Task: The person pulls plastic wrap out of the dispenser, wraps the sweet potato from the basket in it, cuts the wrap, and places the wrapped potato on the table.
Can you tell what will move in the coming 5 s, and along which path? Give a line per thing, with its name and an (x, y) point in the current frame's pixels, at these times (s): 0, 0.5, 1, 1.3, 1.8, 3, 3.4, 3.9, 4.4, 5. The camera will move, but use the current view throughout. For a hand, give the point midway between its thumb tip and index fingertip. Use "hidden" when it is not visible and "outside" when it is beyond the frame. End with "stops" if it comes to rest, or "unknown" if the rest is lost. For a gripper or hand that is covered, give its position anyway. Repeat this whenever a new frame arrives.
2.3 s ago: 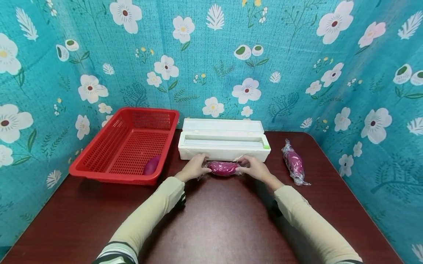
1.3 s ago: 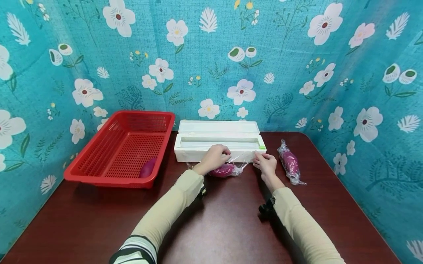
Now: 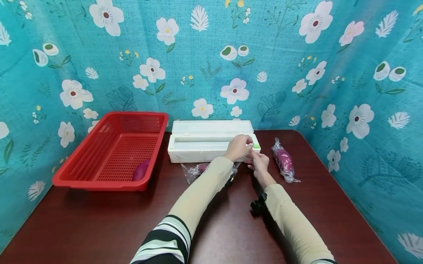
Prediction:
green slide cutter: (256, 146) (257, 147) (257, 146) (257, 146) (256, 147) (250, 147) (249, 147) (247, 146) (241, 146) (240, 145)
left hand: (256, 144) (259, 145) (259, 146) (259, 145) (255, 149) (251, 148) (250, 148) (248, 148) stops

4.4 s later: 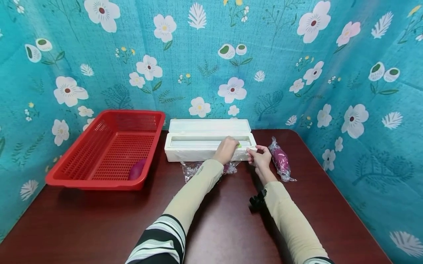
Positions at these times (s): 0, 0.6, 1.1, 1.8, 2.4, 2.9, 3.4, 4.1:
green slide cutter: (239, 145) (237, 144) (238, 145) (236, 146) (236, 146) (216, 145) (205, 145) (189, 146)
left hand: (242, 146) (244, 145) (243, 147) (242, 147) (241, 147) (220, 146) (211, 145) (191, 146)

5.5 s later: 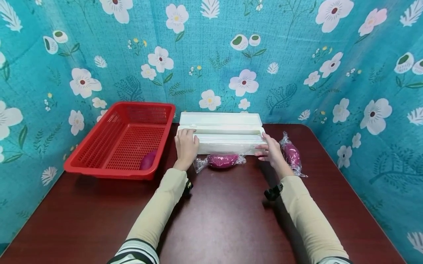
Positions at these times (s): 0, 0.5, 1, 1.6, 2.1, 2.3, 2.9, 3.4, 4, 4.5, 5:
plastic-wrapped purple sweet potato: (222, 161) (222, 162) (224, 161) (224, 166) (224, 166) (225, 165) (225, 165) (226, 165) (234, 158) (273, 135) (280, 138)
left hand: (199, 134) (216, 159) (218, 162) (218, 167) (219, 165) (220, 161) (218, 167) (218, 167) (216, 153) (215, 158) (215, 163)
right hand: (267, 136) (250, 153) (242, 160) (240, 164) (240, 169) (240, 164) (239, 167) (240, 163) (249, 159) (282, 143) (287, 147)

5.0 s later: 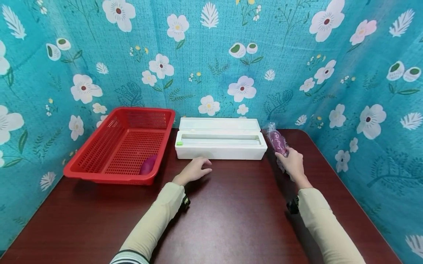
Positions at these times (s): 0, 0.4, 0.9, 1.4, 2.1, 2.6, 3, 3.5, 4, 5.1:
plastic-wrapped purple sweet potato: (278, 142) (274, 152) (274, 154) stops
left hand: (215, 168) (214, 169) (212, 163) (208, 144) (195, 142) (188, 144) (189, 142) (189, 137) stops
right hand: (285, 152) (280, 162) (278, 159) (260, 142) (258, 143) (258, 143) (259, 142) (260, 139) (258, 139) (259, 136)

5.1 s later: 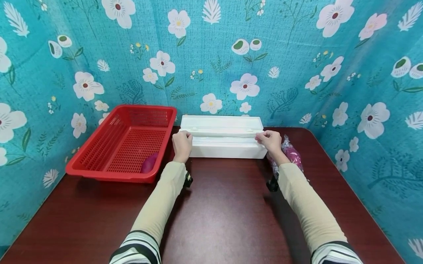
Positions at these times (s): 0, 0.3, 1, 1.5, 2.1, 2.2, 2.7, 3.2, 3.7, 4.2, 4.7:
clear plastic wrap sheet: (223, 136) (223, 135) (225, 131) (225, 128) (225, 123) (225, 122) (226, 118) (226, 113) (227, 111) (230, 114) (232, 138)
left hand: (192, 137) (193, 132) (192, 119) (192, 112) (191, 101) (190, 99) (189, 91) (188, 84) (187, 80) (188, 87) (188, 127)
right hand: (261, 135) (261, 132) (265, 124) (270, 116) (272, 106) (272, 104) (277, 96) (282, 89) (288, 84) (300, 90) (309, 123)

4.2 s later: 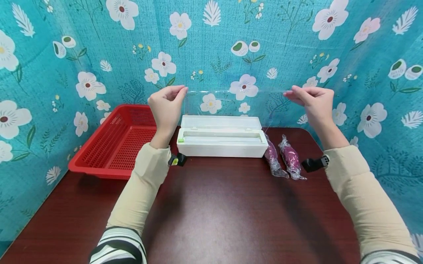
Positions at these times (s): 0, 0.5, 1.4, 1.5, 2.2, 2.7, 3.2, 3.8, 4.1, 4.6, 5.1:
clear plastic wrap sheet: (229, 111) (232, 134) (232, 166) (232, 171) (228, 184) (227, 184) stops
left hand: (189, 85) (189, 123) (190, 179) (190, 182) (192, 198) (196, 207) (194, 213) (189, 197) (183, 181) (161, 156) (152, 153)
right hand: (296, 89) (305, 120) (295, 176) (291, 182) (275, 202) (268, 205) (265, 206) stops

